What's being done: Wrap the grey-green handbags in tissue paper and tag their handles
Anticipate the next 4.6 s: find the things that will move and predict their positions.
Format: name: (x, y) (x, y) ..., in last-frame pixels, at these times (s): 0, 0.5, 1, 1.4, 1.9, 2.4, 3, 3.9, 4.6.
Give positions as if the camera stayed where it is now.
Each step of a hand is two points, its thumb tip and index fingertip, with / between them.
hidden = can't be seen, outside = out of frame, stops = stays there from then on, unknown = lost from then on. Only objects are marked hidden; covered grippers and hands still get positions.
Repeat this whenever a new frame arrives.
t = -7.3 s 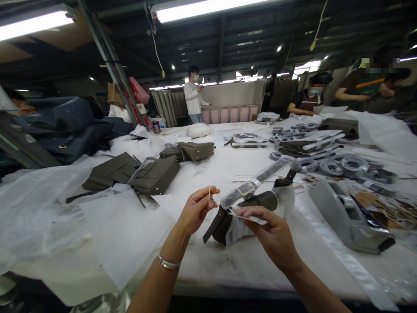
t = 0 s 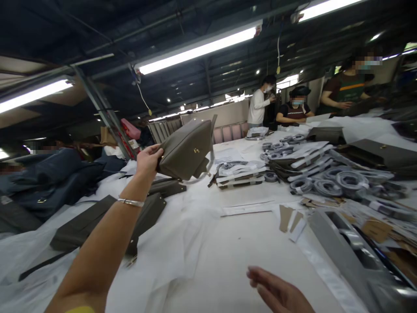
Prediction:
grey-green handbag with gold clasp: (187, 150) (258, 280) outside outside outside outside outside outside outside
left hand: (165, 150)/(163, 146) outside/(229, 299) outside outside outside outside outside outside outside

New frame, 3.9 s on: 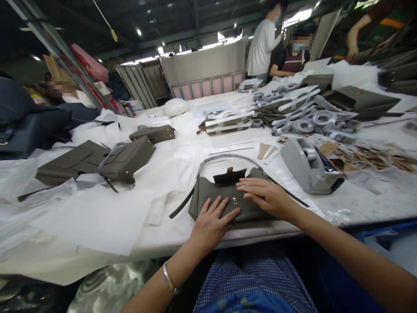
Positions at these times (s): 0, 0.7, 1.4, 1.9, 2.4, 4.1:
white tissue sheet: hidden (176, 175) (165, 178) (179, 158) (233, 188) (229, 187)
right hand: (247, 198)/(237, 190) (236, 201)/(228, 196) (168, 164)/(171, 162) (211, 155)/(201, 150) (237, 214)/(239, 207) (232, 205)/(224, 190)

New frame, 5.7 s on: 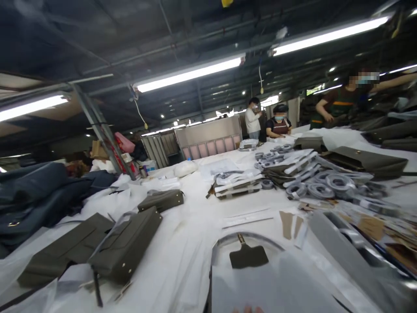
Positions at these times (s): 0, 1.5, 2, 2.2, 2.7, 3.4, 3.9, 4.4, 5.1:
grey-green handbag with gold clasp: hidden outside outside outside outside outside outside outside (262, 285)
white tissue sheet: hidden (276, 310) outside outside outside (270, 311) (269, 310) (271, 310) (262, 283)

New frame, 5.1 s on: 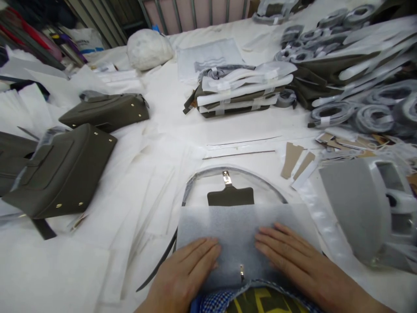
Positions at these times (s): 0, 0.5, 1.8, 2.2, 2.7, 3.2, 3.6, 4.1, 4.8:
grey-green handbag with gold clasp: (240, 245) (239, 254) (242, 261) (244, 269) (247, 279) (243, 283) (241, 282) (241, 281) (238, 282)
white tissue sheet: (241, 243) (239, 256) (256, 269) (256, 281) (262, 285) (255, 307) (256, 310) (257, 306) (249, 305)
left hand: (213, 264)/(222, 250) (224, 255)/(215, 234) (242, 300)/(245, 257) outside/(244, 264) outside/(244, 268) outside/(241, 272) outside/(241, 304) outside outside
right hand: (277, 265)/(255, 246) (258, 251)/(255, 230) (244, 233)/(253, 222) (247, 238)/(252, 224) (229, 194)/(224, 173) (255, 283)/(231, 277) (261, 275)/(228, 270) (262, 271)/(230, 265) (254, 280)/(233, 278)

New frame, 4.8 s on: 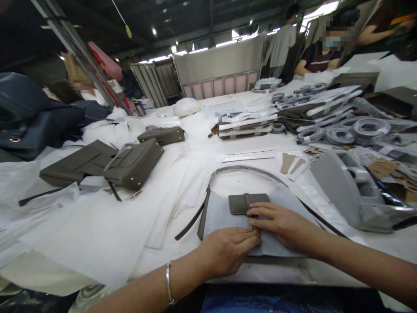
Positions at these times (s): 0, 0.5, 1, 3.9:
white tissue sheet: (261, 237) (257, 231) (269, 233) (266, 228)
narrow white tissue strip: hidden hidden (182, 196) (251, 178)
left hand: (250, 251)/(263, 242) (248, 252)/(265, 240) (247, 253)/(260, 242) (241, 241)/(259, 238)
right hand: (264, 226)/(248, 226) (256, 226)/(255, 227) (191, 197)/(183, 196) (281, 173)/(277, 159)

